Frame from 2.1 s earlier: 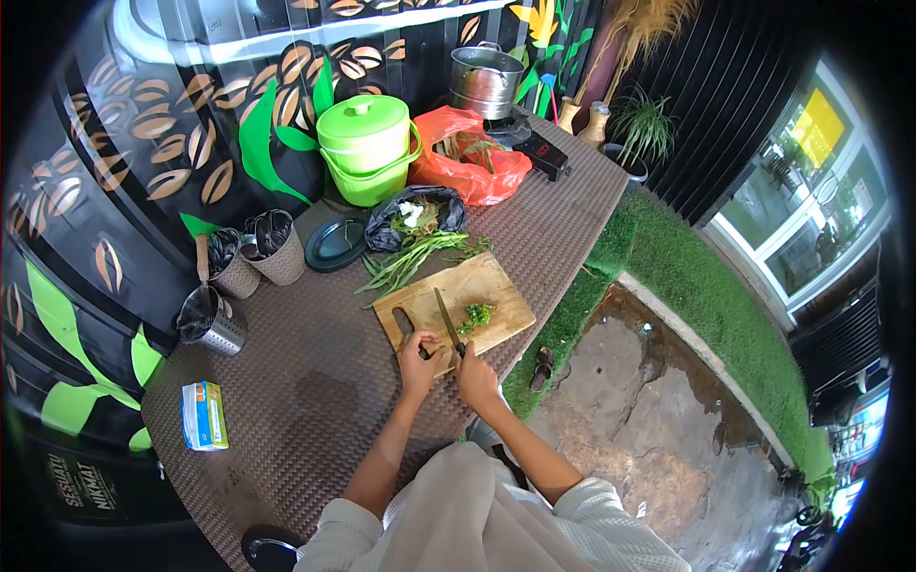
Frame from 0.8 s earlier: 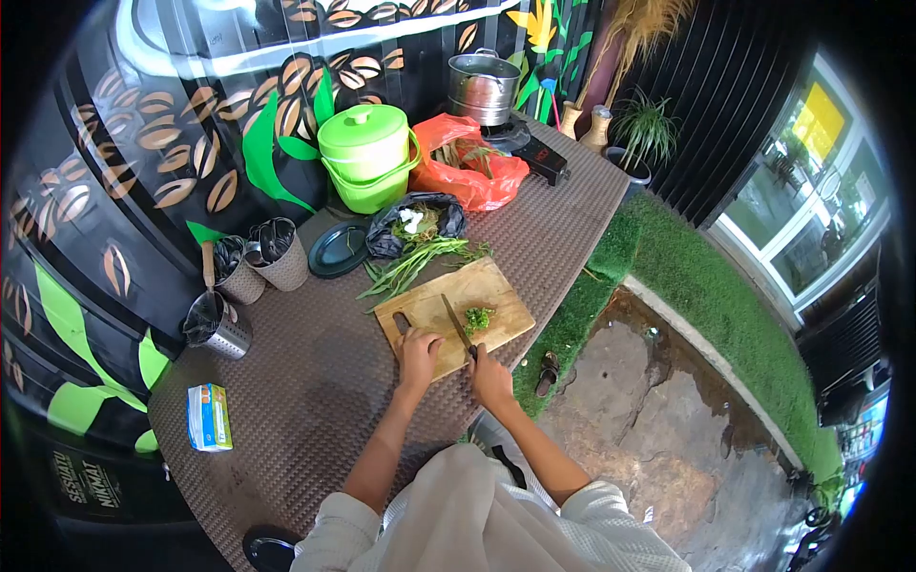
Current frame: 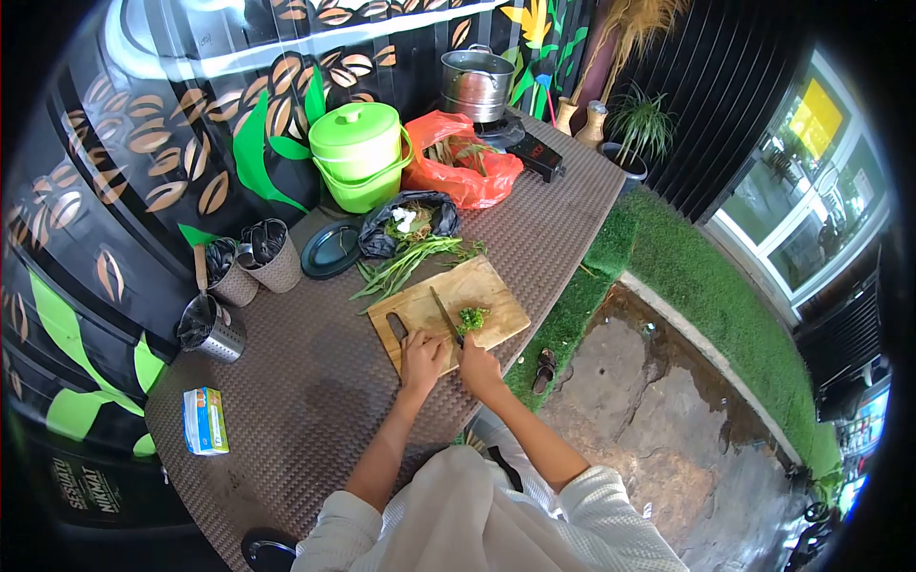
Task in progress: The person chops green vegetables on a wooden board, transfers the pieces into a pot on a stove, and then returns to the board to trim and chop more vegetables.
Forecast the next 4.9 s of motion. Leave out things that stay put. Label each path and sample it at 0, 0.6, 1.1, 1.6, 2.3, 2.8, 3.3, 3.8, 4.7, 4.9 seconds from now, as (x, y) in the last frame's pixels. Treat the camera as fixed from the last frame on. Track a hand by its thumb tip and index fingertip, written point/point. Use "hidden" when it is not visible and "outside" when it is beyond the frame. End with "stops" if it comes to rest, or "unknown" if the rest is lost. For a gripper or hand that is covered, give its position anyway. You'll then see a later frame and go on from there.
left hand: (442, 340)/(443, 335) (438, 343)/(441, 337) (437, 342)/(435, 325) (438, 343)/(434, 331) (437, 341)/(431, 330) (436, 344)/(437, 335) (436, 342)/(437, 337) (434, 339)/(431, 331) (435, 341)/(424, 339) (433, 340)/(422, 339)

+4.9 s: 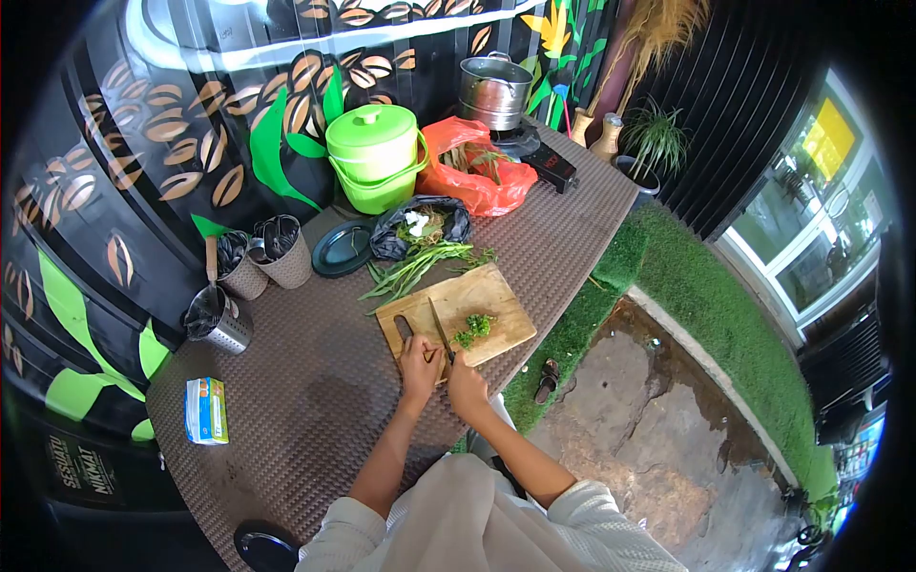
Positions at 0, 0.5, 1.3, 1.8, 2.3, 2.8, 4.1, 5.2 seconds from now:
black-handled kitchen knife: (442, 333) (442, 329) (438, 328) (440, 337) (454, 338) (447, 342) (508, 312) (481, 320)
left hand: (439, 344)/(428, 343) (440, 346)/(427, 347) (439, 348)/(428, 348) (435, 343)/(427, 345) (437, 346)/(434, 343) (436, 346)/(429, 342) (457, 344)/(449, 318) (471, 320)/(468, 303)
right hand: (453, 366)/(464, 355) (453, 359)/(460, 346) (449, 356)/(460, 349) (448, 367)/(460, 359) (461, 363)/(474, 361) (457, 368)/(469, 365) (516, 332)/(523, 337) (499, 334)/(497, 352)

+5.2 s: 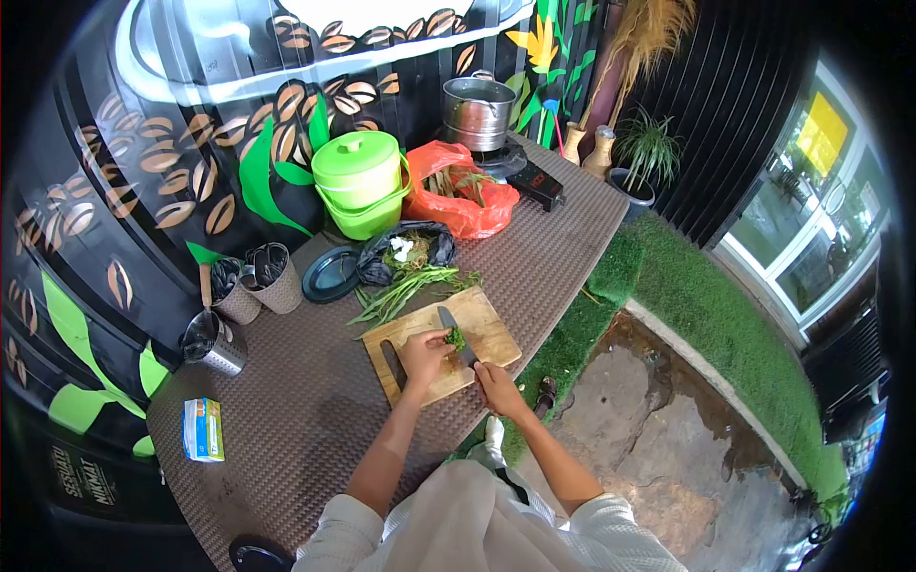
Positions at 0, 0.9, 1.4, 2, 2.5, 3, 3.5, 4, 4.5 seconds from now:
black-handled kitchen knife: (461, 345) (519, 75) (498, 80) (500, 81) (510, 95) (519, 83) (515, 96) (555, 110) (530, 80)
pile of chopped green vegetables: (454, 337) (502, 70) (509, 80) stops
left hand: (453, 345)/(449, 328) (498, 71)/(493, 62) (476, 87)/(481, 84) (479, 87)/(479, 81) stops
right hand: (478, 358)/(478, 376) (522, 72)/(527, 88) (504, 82)/(511, 91) (506, 86)/(514, 90) (522, 107)/(526, 104) (530, 90)/(532, 102) (527, 101)/(522, 112) (569, 114)/(569, 128) (535, 69)/(538, 71)

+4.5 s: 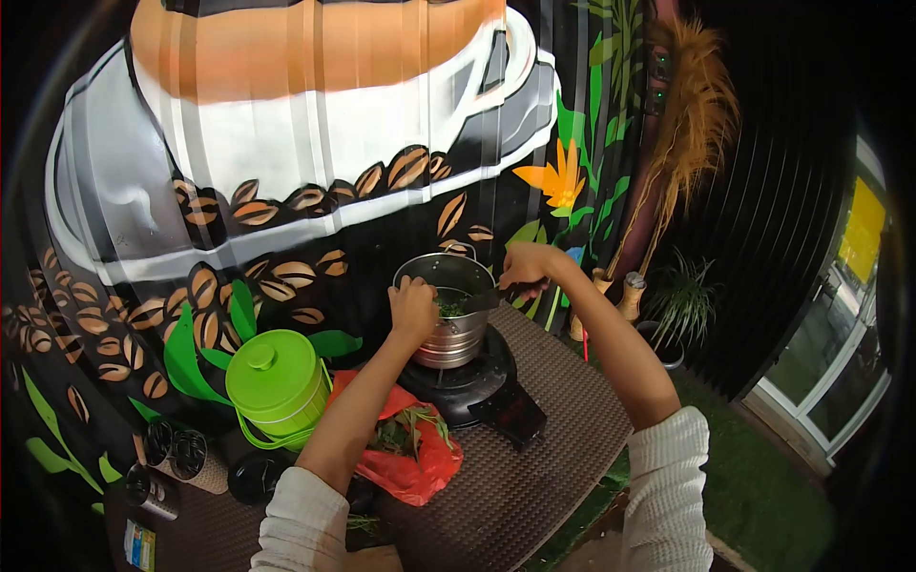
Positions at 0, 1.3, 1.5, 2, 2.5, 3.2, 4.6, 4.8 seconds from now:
black-handled kitchen knife: (494, 297) (443, 529) outside outside outside outside outside outside
left hand: (429, 303)/(433, 292) (341, 511)/(344, 505) (305, 558)/(308, 552) outside outside outside outside outside
right hand: (503, 278)/(513, 278) (467, 546)/(474, 539) outside outside outside outside outside outside

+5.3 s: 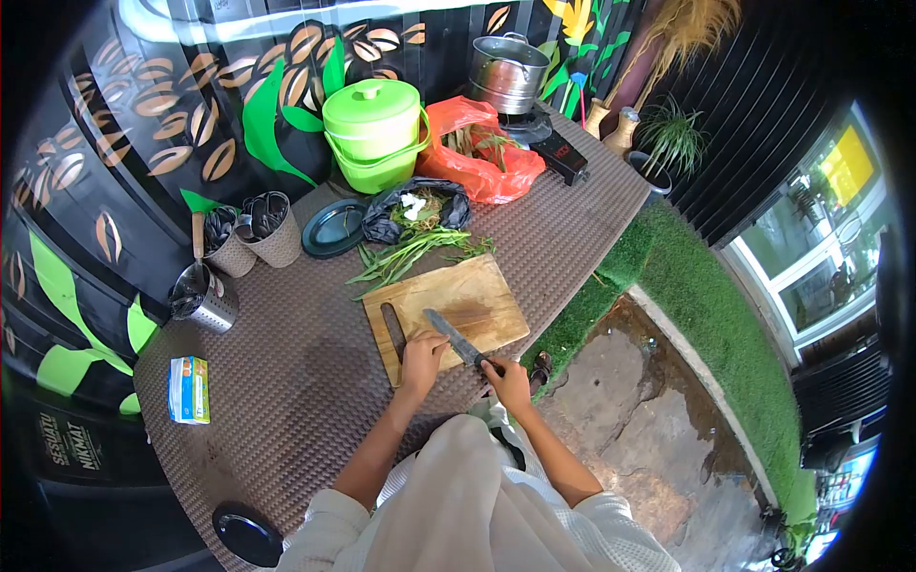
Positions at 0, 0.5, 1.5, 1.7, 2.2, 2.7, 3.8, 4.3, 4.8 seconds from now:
black-handled kitchen knife: (464, 347) (470, 329) (557, 50) (549, 54) (579, 71) (584, 54) (592, 96) (527, 227) (531, 304)
left hand: (448, 342)/(448, 335) (453, 318)/(455, 313) (540, 36)/(540, 36) (528, 49)/(526, 47) (516, 51)/(518, 51) (521, 54)/(522, 57) (529, 71)/(526, 73) (454, 223)/(449, 218) (419, 239)/(418, 228)
right hand: (484, 359)/(489, 359) (493, 344)/(488, 353) (572, 60)/(569, 62) (564, 68)/(565, 64) (597, 93)/(597, 80) (600, 62)/(602, 57) (613, 99)/(620, 108) (558, 240)/(556, 255) (559, 319)/(555, 332)

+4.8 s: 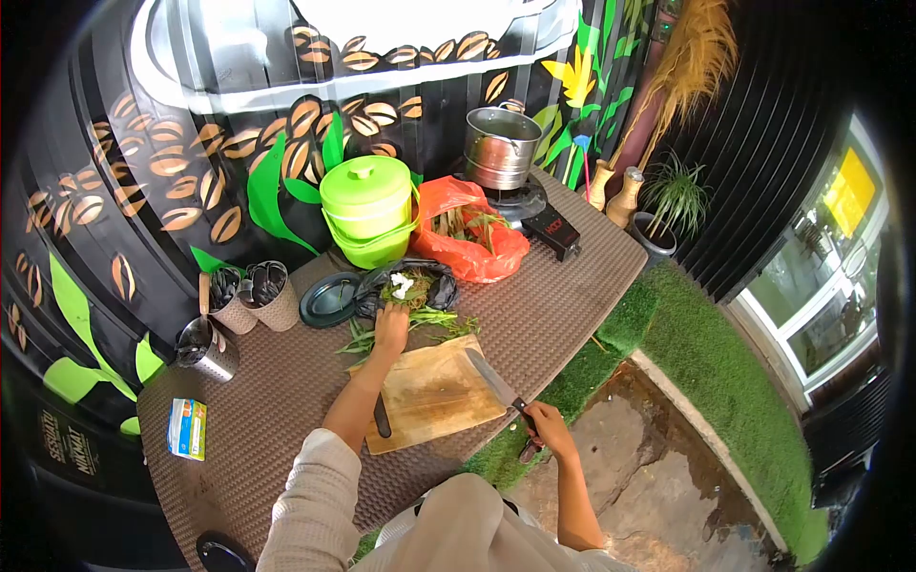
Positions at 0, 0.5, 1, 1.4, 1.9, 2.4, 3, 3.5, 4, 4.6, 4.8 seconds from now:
black-handled kitchen knife: (502, 389) (515, 388) (492, 392) (485, 406) (500, 403) (500, 397) (493, 366) (485, 370) (483, 373) (484, 376) (479, 392)
bunch of long green vegetable stalks: (396, 327) (396, 305) (379, 302) (378, 331) stops
small green vegetable sprigs: (458, 327) (458, 327) (458, 327) (458, 327) (453, 327) (448, 313) (449, 321) (425, 349) (417, 361) (404, 365) (401, 371)
left hand: (405, 318)/(404, 308) (402, 298)/(401, 291) (382, 297)/(380, 288) (429, 331)/(426, 323) (437, 324)/(443, 324) (437, 317)/(443, 308) (441, 320)/(443, 311) (428, 350)/(430, 338) (422, 363)/(420, 354) (414, 373)/(412, 366) (412, 373)/(408, 366)
right hand: (529, 404)/(525, 416) (535, 401)/(531, 413) (511, 411)/(507, 423) (504, 426)/(497, 436) (517, 425)/(510, 434) (521, 416)/(516, 426) (512, 378)/(519, 377) (508, 384)/(517, 382) (504, 390)/(513, 388) (503, 394)/(512, 392) (500, 407)/(510, 403)

